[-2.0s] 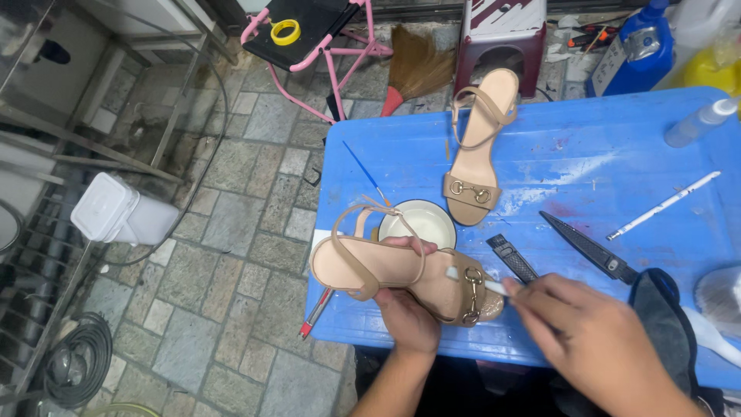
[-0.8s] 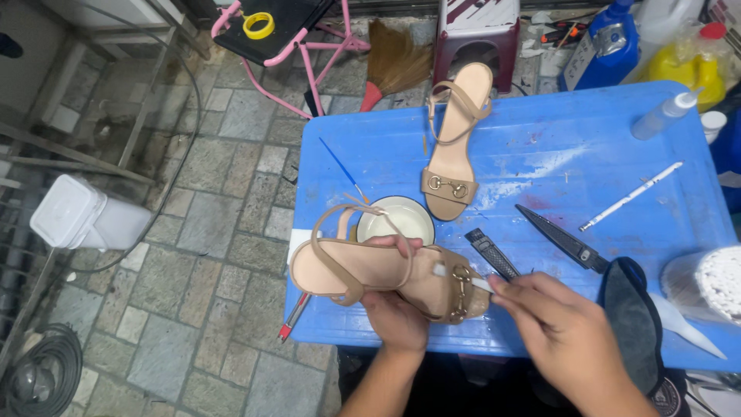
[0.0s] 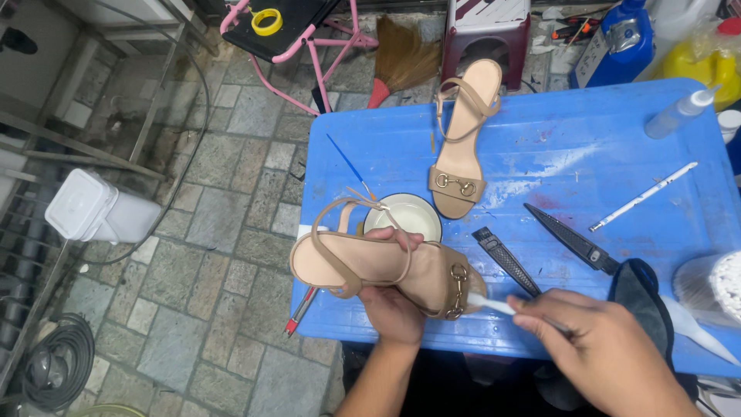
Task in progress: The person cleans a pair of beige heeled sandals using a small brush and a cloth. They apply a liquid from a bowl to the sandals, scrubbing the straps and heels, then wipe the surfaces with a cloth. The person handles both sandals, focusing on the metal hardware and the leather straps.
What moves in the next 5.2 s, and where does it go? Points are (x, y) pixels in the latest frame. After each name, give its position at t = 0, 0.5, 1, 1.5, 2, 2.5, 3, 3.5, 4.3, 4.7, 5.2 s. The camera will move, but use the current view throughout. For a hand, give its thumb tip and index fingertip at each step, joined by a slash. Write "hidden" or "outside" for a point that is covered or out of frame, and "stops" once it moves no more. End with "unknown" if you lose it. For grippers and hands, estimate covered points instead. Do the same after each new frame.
beige heeled sandal: (389, 265) (391, 268) (405, 268) (387, 272) (382, 275) (359, 268) (368, 271) (396, 267) (414, 268) (411, 264) (411, 258)
white toothbrush: (523, 313) (498, 313) (495, 284) (523, 309) (514, 322) (587, 213) (594, 218) (539, 227) stops
grey and blue cloth: (643, 310) (643, 310) (643, 310) (643, 310) (643, 310) (643, 310) (643, 310) (615, 354) (528, 322) (544, 333) (525, 319)
left hand: (359, 277)/(392, 232) (361, 281)/(394, 236) (363, 283)/(403, 236) (360, 276)/(394, 239) (346, 288)/(385, 242) (315, 288)/(354, 233) (325, 291)/(362, 236) (348, 283)/(390, 230) (370, 280)/(410, 230) (363, 271)/(407, 228) (369, 259)/(408, 224)
right hand: (519, 316)/(514, 302) (517, 322)/(506, 305) (510, 304)/(507, 289) (529, 314)/(525, 301) (533, 341)/(522, 319) (607, 248)/(594, 211) (602, 245)/(600, 215) (619, 333)/(647, 314) (522, 339)/(515, 312) (526, 344)/(545, 324) (516, 363)/(498, 310)

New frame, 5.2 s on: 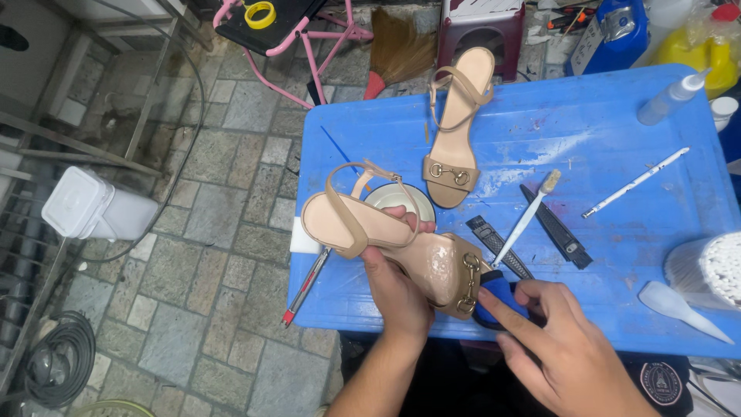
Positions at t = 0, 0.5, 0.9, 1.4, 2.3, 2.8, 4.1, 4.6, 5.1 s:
beige heeled sandal: (399, 248) (410, 246) (425, 249) (442, 260) (458, 272) (458, 283) (463, 242) (463, 244) (495, 238)
grey and blue cloth: (505, 301) (507, 333) (508, 337) (514, 348) (510, 363) (501, 357) (486, 333) (506, 336) (502, 332)
left hand: (358, 250)/(397, 215) (367, 244)/(409, 213) (385, 250)/(431, 221) (407, 272)/(449, 232) (430, 287)/(476, 246) (445, 293)/(466, 242) (481, 267)/(456, 277) (526, 267)/(499, 269) (492, 257)/(472, 256)
right hand: (505, 349)/(487, 298) (506, 359)/(477, 317) (532, 355)/(493, 305) (523, 333)/(538, 301) (483, 335)/(480, 267) (497, 280)/(516, 279) (532, 279)/(492, 252) (539, 282)/(498, 253) (568, 288)/(519, 246)

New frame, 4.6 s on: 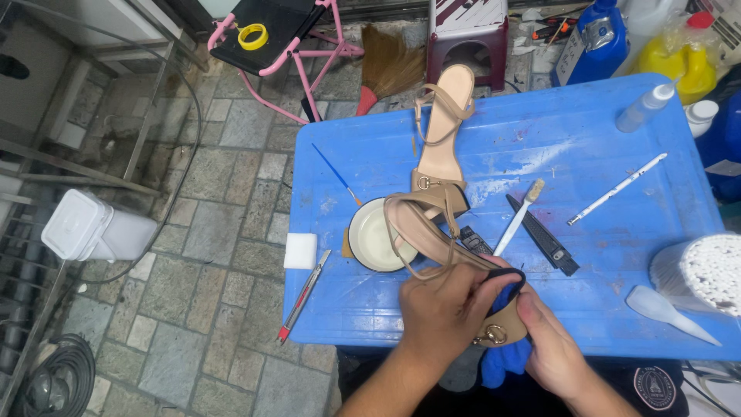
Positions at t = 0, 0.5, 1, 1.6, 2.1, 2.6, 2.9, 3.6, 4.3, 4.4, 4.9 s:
beige heeled sandal: (454, 255) (483, 249) (470, 255) (463, 251) (483, 248) (510, 245) (563, 247) (586, 268) (602, 251) (613, 246) (697, 303)
grey and blue cloth: (491, 347) (489, 343) (489, 347) (489, 354) (488, 336) (503, 345) (487, 331) (453, 332) (495, 334) (489, 324) (529, 210)
left hand: (512, 277)/(486, 280) (480, 268)/(460, 267) (486, 273)/(464, 286) (495, 280)/(483, 286) (477, 278)/(448, 266) (514, 336)/(481, 281) (503, 320)/(472, 271) (433, 326)/(445, 274) (504, 353)/(499, 329) (491, 349)/(485, 323) (493, 183)/(504, 164)
right hand: (528, 292)/(489, 263) (554, 297)/(509, 256) (538, 306)/(504, 257) (506, 327)/(508, 267) (546, 284)/(509, 248) (540, 283)/(514, 230) (541, 289)/(529, 226) (558, 268)/(556, 246) (590, 252)/(581, 226) (607, 248)/(593, 228) outside/(677, 278)

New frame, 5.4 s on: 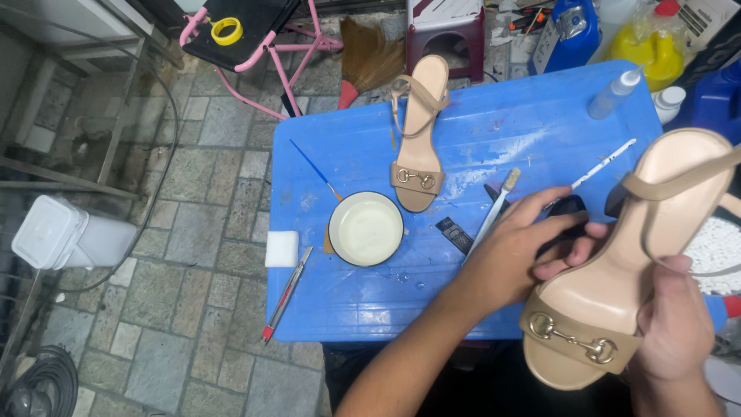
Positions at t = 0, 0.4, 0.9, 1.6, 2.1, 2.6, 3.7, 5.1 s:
beige heeled sandal: (619, 264) (523, 245) (475, 268) (410, 311) (327, 302) (295, 291) (367, 314) (354, 322)
white toothbrush: (492, 214) (492, 214) (492, 214) (492, 214) (484, 225) (384, 232) (472, 347) (459, 345)
grey and blue cloth: (563, 222) (554, 260) stops
left hand: (571, 250)/(577, 216) (478, 333)/(485, 310) (456, 337)/(450, 319) (377, 295)/(431, 272) (285, 307)/(345, 268) (255, 309)/(302, 259) (339, 323)/(339, 267) (332, 326)/(334, 275)
right hand: (681, 250)/(597, 230) (554, 235)/(500, 220) (494, 245)/(464, 244) (431, 292)/(419, 271) (470, 230)/(487, 216) (401, 243)/(397, 233) (487, 358)/(474, 338) (472, 347)/(457, 330)

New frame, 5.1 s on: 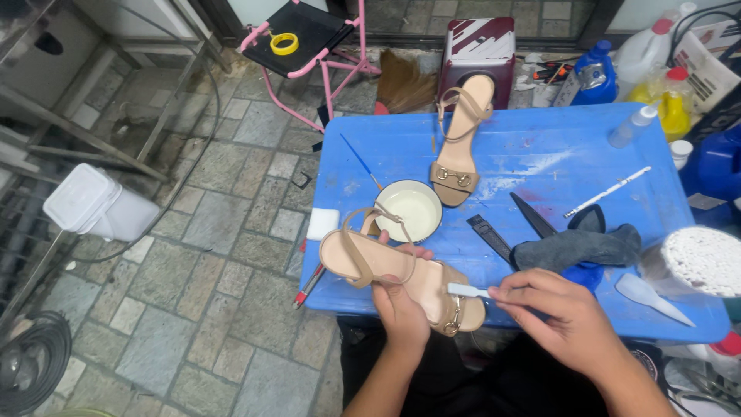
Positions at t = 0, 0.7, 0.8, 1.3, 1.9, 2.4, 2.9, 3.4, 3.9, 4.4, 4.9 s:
beige heeled sandal: (401, 276) (399, 264) (398, 261) (407, 269) (408, 265) (399, 272) (392, 277) (394, 280) (398, 280) stops
white toothbrush: (500, 297) (487, 277) (492, 290) (497, 273) (512, 280) (495, 301) (498, 306) (503, 299) (499, 305) (488, 302) (482, 304)
left hand: (384, 272)/(384, 236) (380, 266)/(381, 227) (379, 265)/(382, 225) (387, 271)/(391, 232) (387, 263)/(393, 231) (384, 267)/(389, 252) (368, 277)/(370, 253) (372, 284)/(374, 260) (402, 266)/(379, 251) (411, 264)/(394, 264) (404, 263)/(387, 264)
right hand: (508, 305)/(496, 289) (495, 287)/(491, 271) (498, 299)/(492, 283) (501, 288)/(498, 274) (525, 294)/(513, 280) (502, 308)/(497, 292) (498, 312)/(502, 303) (499, 308)/(502, 299) (511, 325)/(504, 306) (502, 325)/(495, 309) (491, 328)/(484, 315)

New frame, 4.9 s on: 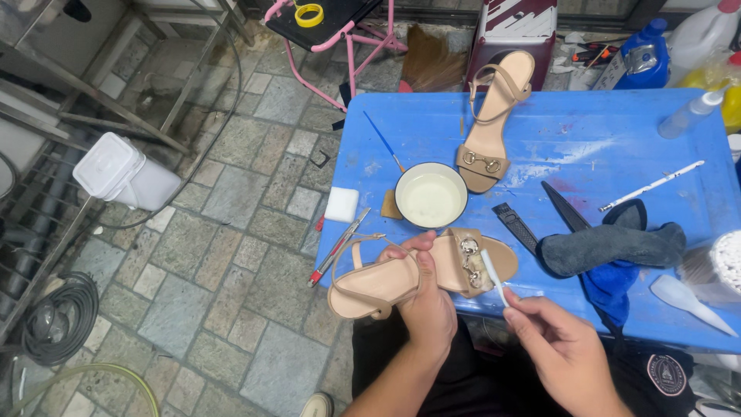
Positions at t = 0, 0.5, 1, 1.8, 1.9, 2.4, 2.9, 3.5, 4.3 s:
beige heeled sandal: (421, 273) (425, 276) (419, 261) (413, 256) (417, 256) (442, 244) (444, 240) (454, 250) (452, 256)
white toothbrush: (505, 299) (516, 286) (520, 304) (520, 300) (530, 289) (528, 278) (550, 260) (558, 247) (534, 289)
left hand: (424, 252)/(406, 253) (432, 255)/(413, 253) (437, 253)/(428, 235) (432, 244)/(426, 224) (430, 243)/(426, 222) (403, 211)/(445, 203) (398, 210)/(451, 205) (416, 215)/(467, 216) (407, 221)/(469, 227)
right hand: (512, 324)/(506, 309) (518, 307)/(517, 289) (531, 317)/(527, 307) (525, 316)/(524, 298) (533, 304)/(528, 278) (531, 292)/(536, 271) (541, 273)/(548, 255) (540, 260)/(550, 251) (528, 298)/(539, 284)

